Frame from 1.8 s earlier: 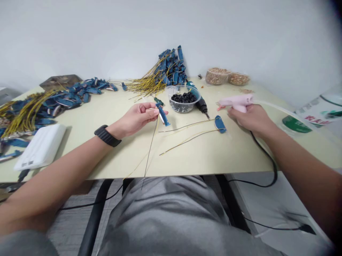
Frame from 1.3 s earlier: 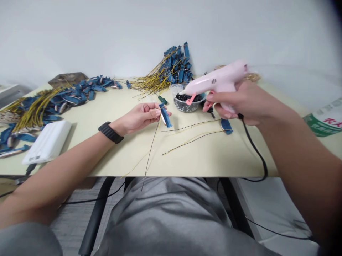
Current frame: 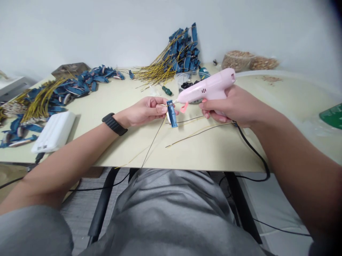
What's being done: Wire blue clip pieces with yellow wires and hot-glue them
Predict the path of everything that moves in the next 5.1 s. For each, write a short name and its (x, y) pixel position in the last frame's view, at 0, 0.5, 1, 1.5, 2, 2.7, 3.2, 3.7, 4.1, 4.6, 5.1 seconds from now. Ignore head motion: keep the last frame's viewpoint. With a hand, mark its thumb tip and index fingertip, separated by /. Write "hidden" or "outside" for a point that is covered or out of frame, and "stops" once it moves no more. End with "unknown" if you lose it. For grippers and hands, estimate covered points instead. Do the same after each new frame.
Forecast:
right hand: (198, 109)/(207, 113) (192, 113)/(206, 108) (192, 112)/(210, 109) (192, 115)/(211, 108) (193, 115)/(213, 109) (200, 113)/(215, 116) (202, 113)/(217, 117) (201, 114)/(217, 118) (196, 117)/(216, 117) (201, 116)/(217, 119) (201, 115)/(218, 120)

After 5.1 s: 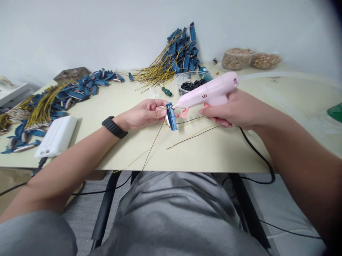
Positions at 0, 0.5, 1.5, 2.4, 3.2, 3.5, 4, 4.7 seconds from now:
long translucent glue stick: (286, 75) (284, 76) (281, 76) (280, 77) (279, 77) stops
right hand: (202, 116)/(220, 120) (202, 116)/(219, 120) (202, 115)/(218, 119) (201, 117)/(219, 121) (200, 117)/(219, 119) (201, 117)/(217, 117) (202, 118)/(221, 123) (197, 118)/(209, 121)

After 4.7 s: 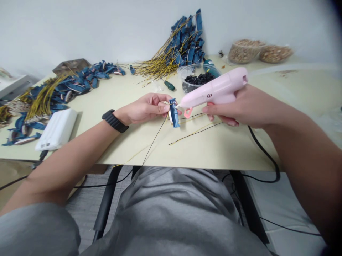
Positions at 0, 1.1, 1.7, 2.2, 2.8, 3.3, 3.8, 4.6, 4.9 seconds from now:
blue clip piece with yellow wires: (174, 113) (154, 96) (125, 96) (146, 117) (154, 123) (154, 125) (156, 125) (160, 118) (161, 116)
pink hot glue gun: (216, 90) (219, 74) (166, 77) (166, 83) (166, 90) (170, 90) (169, 88) (166, 86) (166, 86)
long translucent glue stick: (294, 68) hidden (263, 96) (246, 108) (231, 118) (238, 124) (230, 121) stops
left hand: (174, 108)/(175, 109) (151, 91)/(155, 92) (118, 83)/(137, 86) (145, 113)/(152, 110) (154, 122)/(161, 121) (153, 127)/(160, 124) (154, 127)/(162, 124) (161, 118)/(167, 115) (163, 116)/(168, 113)
right hand: (202, 113)/(214, 117) (204, 88)/(206, 93) (159, 86)/(161, 95) unknown

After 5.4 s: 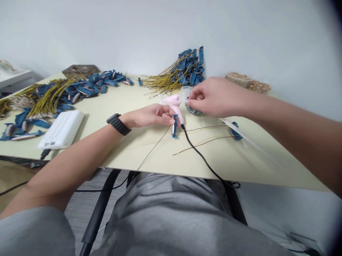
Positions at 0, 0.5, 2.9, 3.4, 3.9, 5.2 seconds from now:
blue clip piece with yellow wires: (175, 126) (179, 125) (182, 124) stops
long translucent glue stick: (239, 132) (252, 125) hidden hidden (234, 71) (270, 78)
left hand: (178, 124)/(184, 125) (183, 124)/(186, 124) (189, 126)/(182, 122) (188, 123)/(181, 122) (189, 126)/(181, 121) (188, 122)/(183, 119)

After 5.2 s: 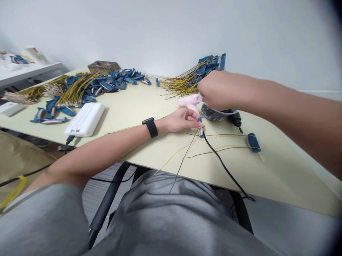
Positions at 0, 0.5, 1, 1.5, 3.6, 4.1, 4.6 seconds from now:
blue clip piece with yellow wires: (201, 128) (201, 128) (201, 128) (201, 128) (167, 108) (167, 111) (169, 108)
pink hot glue gun: (190, 102) (190, 102) (190, 102) (190, 102) (196, 93) (191, 96) (196, 91)
long translucent glue stick: (305, 92) (307, 94) (283, 101) (259, 108) (257, 59) (248, 61) (223, 69)
left hand: (206, 127)/(200, 124) (206, 127)/(199, 124) (207, 127)/(199, 124) (209, 130)/(198, 126) (169, 107)/(167, 106) (168, 109)/(167, 110) (171, 106)/(168, 106)
right hand: (188, 82)/(197, 94) (202, 102)/(208, 102) (216, 102)/(211, 106) (216, 122)/(228, 134) (192, 99)/(198, 106) (188, 103)/(190, 109) (192, 98)/(192, 105)

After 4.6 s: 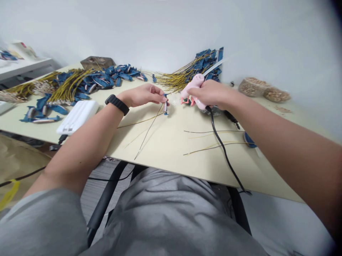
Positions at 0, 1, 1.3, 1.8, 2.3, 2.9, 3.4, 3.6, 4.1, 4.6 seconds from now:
blue clip piece with yellow wires: (166, 105) (170, 103) (171, 104) (171, 103) (174, 114) (175, 121) (175, 123) stops
pink hot glue gun: (193, 87) (192, 88) (190, 90) (209, 88) (242, 85) (222, 107) (218, 110) stops
long translucent glue stick: (220, 63) (219, 64) (220, 64) (252, 69) (312, 77) (291, 101) (281, 102) (280, 102) (278, 102) (271, 103)
left hand: (167, 103)/(165, 103) (173, 102)/(168, 102) (173, 103)/(167, 103) (172, 101)/(169, 102) (174, 109)/(175, 110) (176, 117)/(178, 116) (177, 120)/(177, 119) (178, 121)/(178, 120) (179, 121)/(177, 121) (181, 122)/(180, 121)

